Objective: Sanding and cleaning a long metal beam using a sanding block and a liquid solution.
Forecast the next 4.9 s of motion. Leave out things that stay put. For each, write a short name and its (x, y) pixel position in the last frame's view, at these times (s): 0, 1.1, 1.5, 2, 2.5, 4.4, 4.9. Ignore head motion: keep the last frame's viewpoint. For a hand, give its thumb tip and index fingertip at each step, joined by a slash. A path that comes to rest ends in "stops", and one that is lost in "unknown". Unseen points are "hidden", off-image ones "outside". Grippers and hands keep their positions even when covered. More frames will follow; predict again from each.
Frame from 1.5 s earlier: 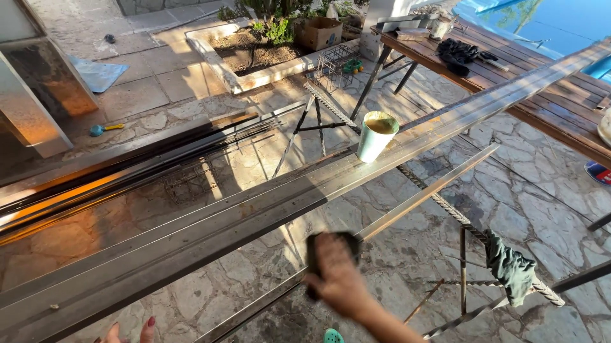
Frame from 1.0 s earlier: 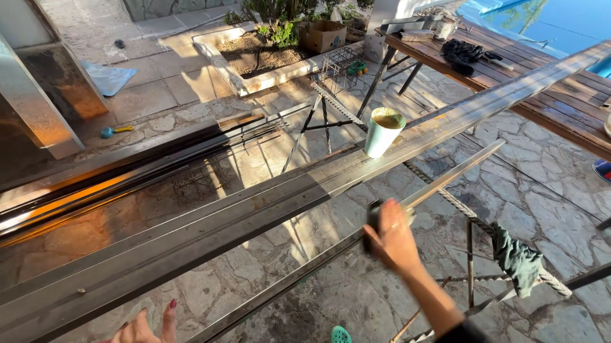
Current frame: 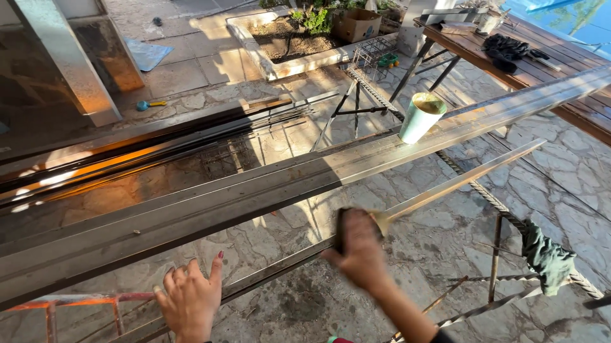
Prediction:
black sanding block: (358, 231) (403, 207) (432, 196) (224, 314) (282, 261) (246, 275) (206, 298)
left hand: (219, 257)/(193, 263) (215, 253)/(190, 264) (215, 248)/(196, 265) (190, 268)/(190, 253) outside unknown
right hand: (321, 256)/(340, 214) (383, 212)/(389, 188) (404, 196)/(430, 178) outside/(198, 293) (247, 259)/(259, 268) (211, 291)/(249, 248) (188, 301)/(212, 264)

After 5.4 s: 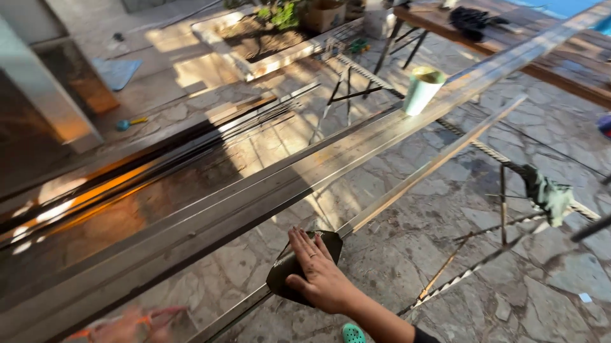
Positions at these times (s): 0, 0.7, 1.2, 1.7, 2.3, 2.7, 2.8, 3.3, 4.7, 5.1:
black sanding block: (304, 265) (294, 271) (291, 281) (280, 299) outside (228, 326) outside outside (314, 259) (301, 267)
left hand: (197, 309)/(184, 300) (321, 249)/(286, 241) (332, 264)/(270, 252) (330, 286)/(259, 271) (220, 338)/outside (271, 303)/(208, 289) (186, 339)/outside (227, 309)/(205, 304) (375, 261)/(315, 237) (362, 256)/(299, 240)
right hand: (291, 271)/(294, 228) (422, 174)/(412, 159) (348, 184)/(355, 159) (353, 179)/(367, 154) (349, 174)/(367, 155) (349, 177)/(365, 152) (348, 173)/(366, 152) (350, 172)/(365, 154) (351, 176)/(360, 156) (351, 179)/(359, 157)

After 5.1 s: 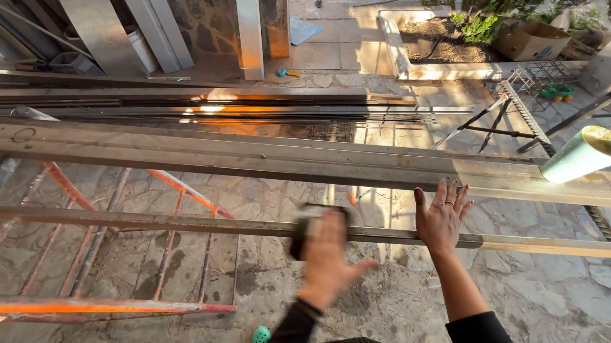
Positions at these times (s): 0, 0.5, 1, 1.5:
black sanding block: (320, 232) (234, 233) (186, 234) (179, 222)
left hand: (376, 262)/(333, 211) (302, 237)/(253, 209) (261, 231)/(203, 208) (252, 234)/(202, 201)
right hand: (416, 191)/(444, 180) (414, 191)/(441, 180) (418, 191)/(448, 179) (421, 185)/(458, 181)

